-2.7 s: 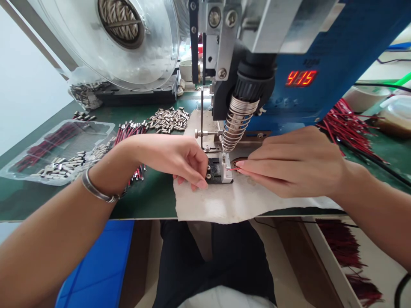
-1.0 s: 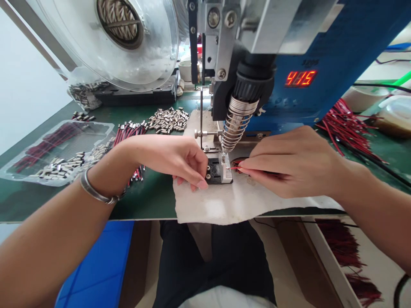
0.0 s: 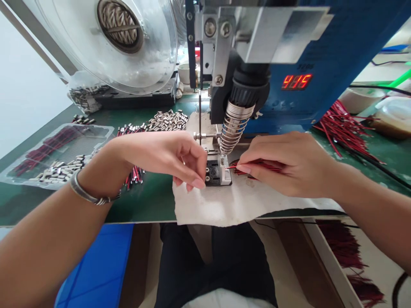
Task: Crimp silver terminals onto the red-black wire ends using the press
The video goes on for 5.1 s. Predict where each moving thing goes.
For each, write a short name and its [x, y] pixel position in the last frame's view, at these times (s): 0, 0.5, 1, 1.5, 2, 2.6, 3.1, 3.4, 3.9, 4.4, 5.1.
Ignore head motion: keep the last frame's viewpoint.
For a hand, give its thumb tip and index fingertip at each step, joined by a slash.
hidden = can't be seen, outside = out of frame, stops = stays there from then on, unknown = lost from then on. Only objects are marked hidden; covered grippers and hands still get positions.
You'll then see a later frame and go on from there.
red-black wire: [233, 167] [233, 163] [233, 162] [233, 162] [233, 162] [232, 161] [230, 161] [229, 160] stops
small silver terminal: hidden [215, 168] [218, 159] stops
left hand: [204, 190]/[198, 189] [212, 173]/[211, 170] [215, 164]/[211, 162] [216, 162]/[214, 161] [218, 162]/[214, 161] [214, 165]/[212, 166] [211, 164]/[216, 167] stops
right hand: [242, 164]/[242, 172] [239, 161]/[242, 170] [240, 160]/[242, 169] [240, 161]/[242, 170] [240, 161]/[242, 170] [240, 160]/[242, 170] [237, 160]/[234, 169] [236, 160]/[233, 168] [234, 159]/[232, 167] [233, 158]/[234, 168] [231, 158]/[232, 166]

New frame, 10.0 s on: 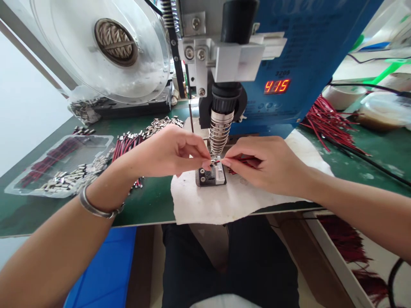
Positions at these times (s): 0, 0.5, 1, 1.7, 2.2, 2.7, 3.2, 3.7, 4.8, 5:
left hand: [206, 166]/[208, 167] [208, 169]/[202, 176] [211, 170]/[203, 177] [210, 171]/[196, 175] [201, 157]/[171, 152] [208, 148]/[179, 153] [209, 150]/[179, 151] [207, 150]/[180, 151] stops
right hand: [224, 159]/[228, 168] [225, 161]/[225, 169] [225, 164]/[227, 171] [226, 162]/[222, 170] stops

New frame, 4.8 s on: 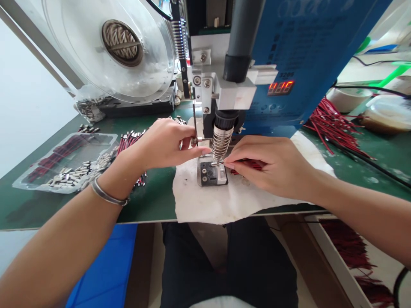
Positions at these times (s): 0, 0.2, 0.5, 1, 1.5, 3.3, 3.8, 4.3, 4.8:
left hand: [212, 150]/[185, 151] [210, 150]/[185, 151] [209, 148]/[184, 150] [209, 148]/[181, 150] [207, 150]/[181, 151] [135, 149]/[112, 161] [84, 155]/[88, 157] [134, 160]/[129, 162] [117, 154]/[111, 157]
right hand: [231, 160]/[226, 172] [230, 161]/[225, 172] [230, 161]/[226, 172] [231, 161]/[225, 173] [229, 160]/[223, 169] [268, 184]/[280, 191] unknown

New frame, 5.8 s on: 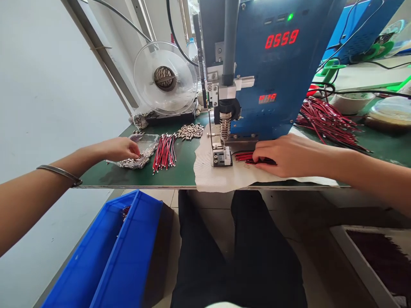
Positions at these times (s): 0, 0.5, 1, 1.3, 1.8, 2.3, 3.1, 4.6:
red-black wire: hidden hidden [238, 152] [235, 150] [232, 146] [230, 149] stops
small silver terminal: hidden hidden hidden hidden [213, 161] [216, 154] [222, 148] [222, 148]
left hand: [137, 157]/[137, 159] [140, 146]/[138, 148] [178, 163]/[178, 166] [196, 163]/[197, 169] [210, 158]/[213, 167] [214, 156]/[216, 159] [220, 149]/[208, 159] [221, 150]/[213, 156]

